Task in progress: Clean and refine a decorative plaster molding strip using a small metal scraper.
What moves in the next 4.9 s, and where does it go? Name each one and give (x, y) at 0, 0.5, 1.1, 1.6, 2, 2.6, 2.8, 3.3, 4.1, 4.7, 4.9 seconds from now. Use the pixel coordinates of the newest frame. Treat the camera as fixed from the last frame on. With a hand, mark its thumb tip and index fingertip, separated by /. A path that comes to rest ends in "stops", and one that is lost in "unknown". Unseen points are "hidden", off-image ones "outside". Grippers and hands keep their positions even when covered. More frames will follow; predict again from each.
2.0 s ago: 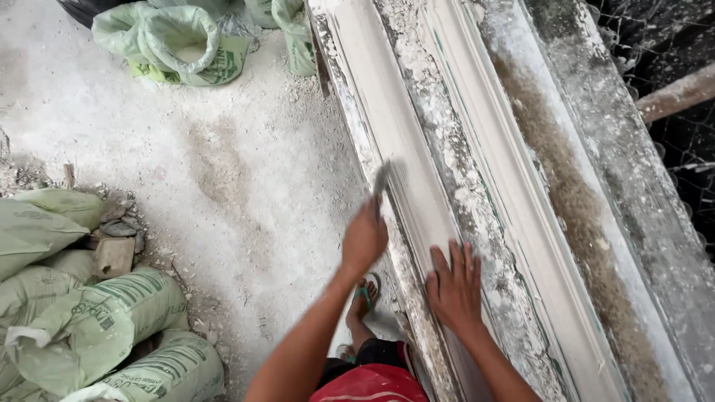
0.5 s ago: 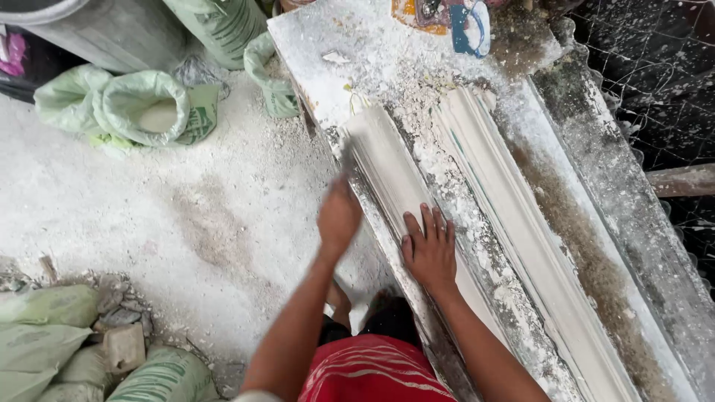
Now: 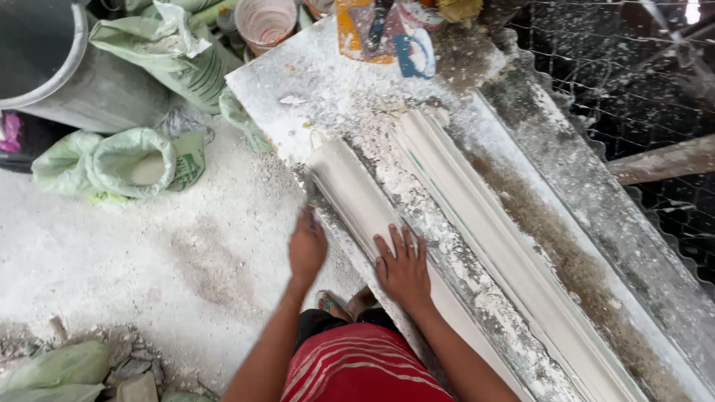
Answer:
metal scraper with purple handle: (309, 203) (362, 199) (349, 129) (352, 123) (363, 121) (362, 111) (367, 109) (381, 91) (392, 82) (412, 106) (405, 101)
left hand: (317, 222)/(308, 204) (360, 221)/(353, 205) (334, 140)/(343, 132) (342, 133)/(349, 122) (351, 129)/(354, 123) (346, 121)/(357, 109) (351, 118)/(362, 108) (369, 94)/(373, 96) (378, 83)/(383, 87) (415, 115)/(413, 104) (406, 106)/(402, 108)
right hand: (381, 261)/(380, 236) (414, 244)/(410, 230) (372, 104)/(380, 105) (395, 108)/(393, 118) (400, 110)/(412, 114) (401, 104)/(403, 111) (404, 110)/(407, 113) (405, 109)/(410, 117) (432, 124)/(426, 132) (470, 128)/(467, 145) (452, 143)/(453, 167)

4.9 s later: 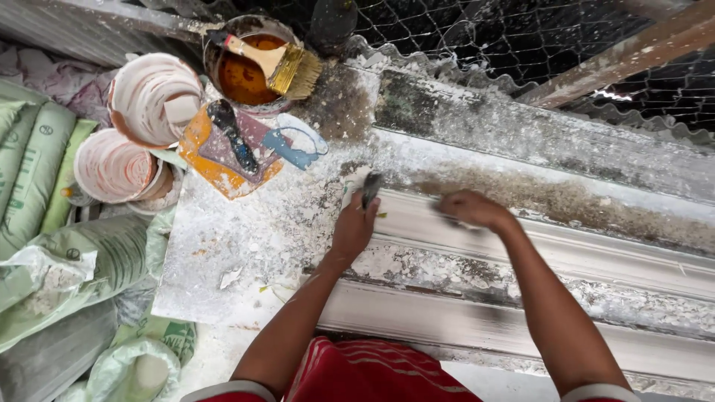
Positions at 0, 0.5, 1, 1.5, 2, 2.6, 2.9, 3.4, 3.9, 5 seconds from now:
metal scraper with purple handle: (369, 192) (346, 193) (294, 167) (437, 204) (361, 187) (338, 182) (390, 185) (431, 214) (583, 232) outside
left hand: (375, 200)/(368, 196) (351, 202)/(350, 201) (302, 172)/(299, 160) (415, 218)/(416, 196) (337, 197)/(337, 196) (333, 184)/(320, 167) (385, 192)/(381, 194) (423, 217)/(430, 215) (589, 244)/(576, 232) outside
right hand: (435, 198)/(452, 219) (412, 162)/(412, 158) (393, 219)/(391, 203) (458, 217)/(446, 199) (379, 202)/(369, 185) (343, 202)/(351, 191) (434, 261)/(447, 235) (537, 307)/(556, 292) (554, 299)/(572, 283) outside

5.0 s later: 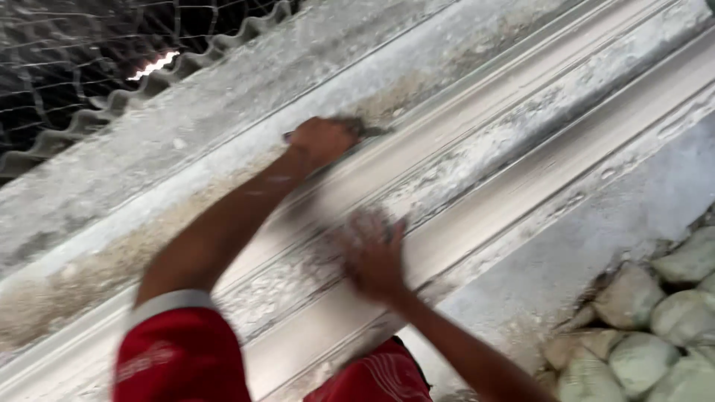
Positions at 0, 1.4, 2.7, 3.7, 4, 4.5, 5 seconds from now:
metal scraper with purple handle: (349, 132) (535, 89) outside outside outside outside outside
left hand: (351, 143)/(347, 141) (537, 94)/(530, 92) outside outside outside outside outside
right hand: (346, 259)/(339, 228) (599, 130)/(601, 101) (418, 347)/(408, 331) outside outside/(45, 398) outside/(54, 389) outside/(54, 388)

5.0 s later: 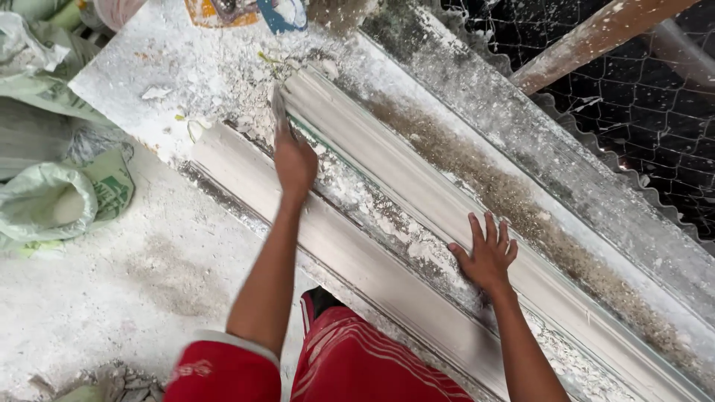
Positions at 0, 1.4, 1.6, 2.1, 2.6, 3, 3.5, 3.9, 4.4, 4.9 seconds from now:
metal scraper with purple handle: (280, 114) (450, 274) (420, 251) (531, 303) (641, 342) (680, 375) (626, 357) outside (667, 390) outside
left hand: (298, 140)/(281, 118) (432, 281)/(440, 281) (396, 256)/(409, 258) (513, 311)/(515, 310) (611, 353)/(624, 346) (658, 380)/(658, 378) (597, 366)/(610, 360) outside outside/(653, 395) outside
right hand: (449, 246)/(472, 216) (427, 340)/(463, 343) (439, 343)/(480, 351) (469, 347)/(509, 359) outside outside outside outside outside outside

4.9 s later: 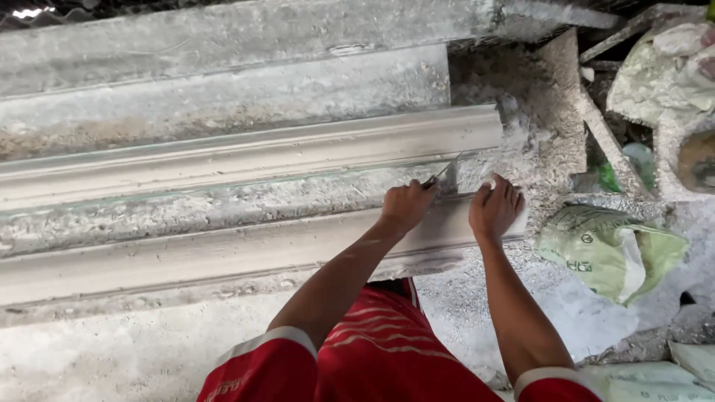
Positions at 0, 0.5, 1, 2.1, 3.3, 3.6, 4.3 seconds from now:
metal scraper with purple handle: (432, 180) (362, 180) (430, 172) (485, 161) outside outside outside
left hand: (420, 199)/(428, 189) (353, 196)/(360, 188) (424, 190)/(434, 176) (481, 181)/(482, 178) outside outside outside
right hand: (488, 185)/(494, 175) (492, 175)/(497, 168) (493, 177)/(500, 167) (493, 178)/(497, 167) outside outside outside

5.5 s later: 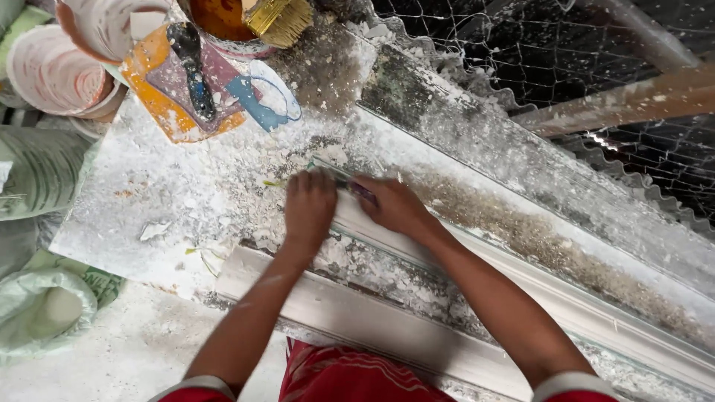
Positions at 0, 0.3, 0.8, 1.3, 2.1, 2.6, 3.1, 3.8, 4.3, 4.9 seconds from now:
metal scraper with purple handle: (349, 184) (404, 209) (361, 209) (400, 211) (529, 239) (687, 275) (685, 265) outside outside outside
left hand: (321, 188)/(320, 173) (375, 210)/(375, 198) (359, 209)/(330, 179) (388, 216)/(398, 206) (522, 243)/(526, 238) (682, 278)/(679, 268) (685, 272)/(677, 265) outside outside outside
right hand: (361, 201)/(352, 177) (417, 226)/(406, 203) (359, 263)/(368, 215) (571, 318)/(590, 306) (596, 329)/(606, 316) (605, 333)/(624, 315) outside outside outside outside

